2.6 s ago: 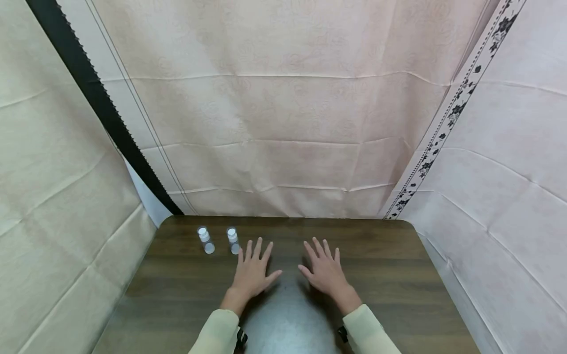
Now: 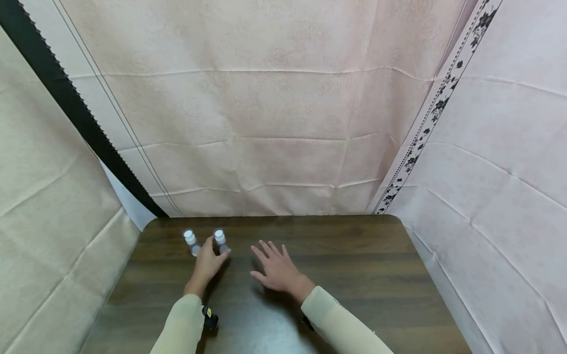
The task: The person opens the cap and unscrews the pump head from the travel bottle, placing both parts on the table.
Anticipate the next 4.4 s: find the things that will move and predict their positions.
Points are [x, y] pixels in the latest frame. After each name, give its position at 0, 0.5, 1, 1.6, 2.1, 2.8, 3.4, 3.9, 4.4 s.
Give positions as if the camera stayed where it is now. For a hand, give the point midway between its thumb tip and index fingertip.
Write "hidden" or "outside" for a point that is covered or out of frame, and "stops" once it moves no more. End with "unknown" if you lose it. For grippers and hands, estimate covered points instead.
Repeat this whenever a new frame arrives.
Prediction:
clear travel bottle: [223, 247] [222, 247] [221, 247] [234, 249] [247, 254] [264, 256] [277, 257] [282, 258] [286, 259]
white pump head: [220, 238] [220, 238] [220, 239] [237, 239] [255, 244] [275, 251] [287, 256] [292, 256] [296, 257]
small clear cap: [219, 233] [218, 233] [219, 233] [239, 234] [259, 240] [281, 249] [295, 255] [300, 255] [304, 254]
left hand: [219, 243] [222, 245] [223, 245] [236, 244] [250, 250] [262, 254] [273, 256] [277, 257] [281, 257]

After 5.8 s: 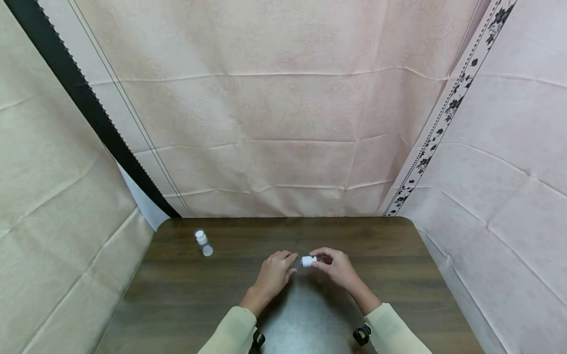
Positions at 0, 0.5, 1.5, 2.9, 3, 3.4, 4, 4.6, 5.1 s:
clear travel bottle: [298, 263] [288, 260] [280, 257] [274, 261] [275, 261] [275, 260] [276, 260] [283, 259] [291, 261]
white pump head: [308, 261] [299, 258] [292, 252] [287, 253] [288, 253] [287, 253] [287, 254] [294, 255] [303, 258]
small clear cap: [317, 260] [316, 257] [317, 244] [304, 242] stops
left hand: [295, 262] [286, 261] [281, 256] [277, 260] [278, 261] [277, 260] [277, 260] [283, 259] [289, 259]
right hand: [309, 260] [317, 256] [312, 244] [301, 244] [301, 244] [304, 243] [308, 246] [318, 246] [311, 250]

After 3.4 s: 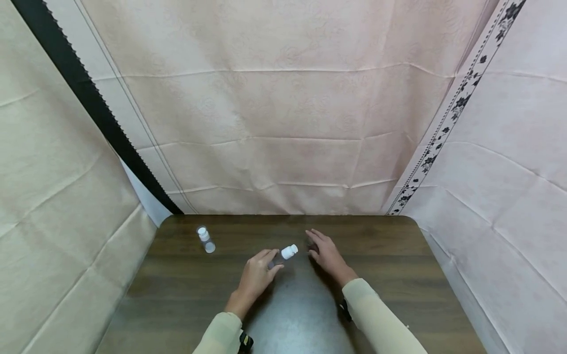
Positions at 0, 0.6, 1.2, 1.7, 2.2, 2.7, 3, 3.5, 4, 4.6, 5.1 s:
clear travel bottle: [277, 259] [278, 258] [285, 257] [293, 259] [299, 261] stops
white pump head: [289, 252] [289, 252] [296, 253] [305, 256] [309, 259] [312, 259] stops
left hand: [279, 258] [279, 259] [285, 257] [291, 257] [296, 260] stops
right hand: [306, 241] [310, 245] [321, 245] [313, 249] [307, 254] [308, 258] [311, 257] [310, 258] [310, 261] [310, 253] [310, 261]

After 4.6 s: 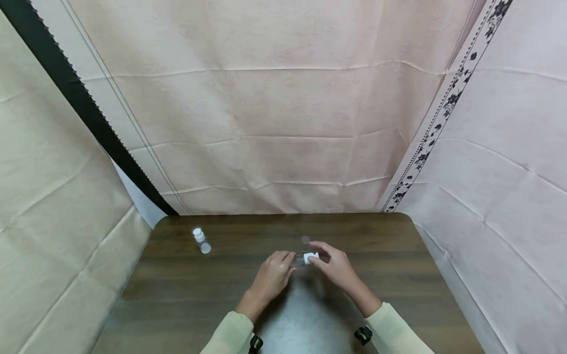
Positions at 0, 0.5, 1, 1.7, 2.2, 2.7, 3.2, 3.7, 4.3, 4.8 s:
white pump head: [310, 258] [310, 259] [311, 259] [310, 260] [310, 260] [311, 260] [311, 260] [312, 255] [312, 251] [318, 248]

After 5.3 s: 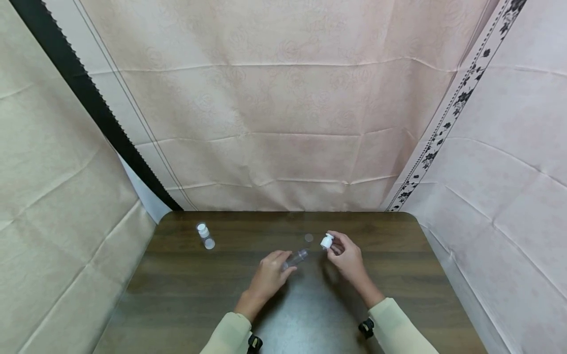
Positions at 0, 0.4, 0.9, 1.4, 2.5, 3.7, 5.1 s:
clear travel bottle: [294, 260] [291, 259] [289, 258] [289, 257] [287, 252] [287, 236] [288, 238]
left hand: [292, 261] [289, 260] [287, 259] [287, 258] [285, 253] [286, 236] [279, 236]
right hand: [326, 241] [325, 238] [325, 238] [326, 242] [328, 240] [336, 240] [328, 263]

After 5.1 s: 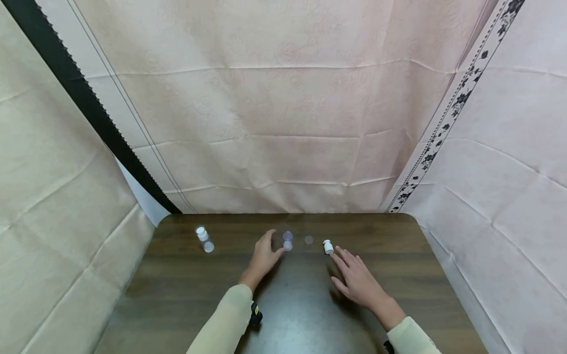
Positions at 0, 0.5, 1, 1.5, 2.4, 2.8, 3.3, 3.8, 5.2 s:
clear travel bottle with white pump: [205, 239] [205, 239] [205, 239] [205, 239] [205, 239] [205, 239] [205, 239] [205, 239] [220, 247]
left hand: [278, 239] [272, 241] [266, 245] [251, 248] [206, 255] [196, 250] [196, 241] [200, 240] [219, 247]
right hand: [329, 265] [323, 260] [307, 261] [293, 263] [272, 263] [267, 262] [257, 260] [248, 262] [252, 261]

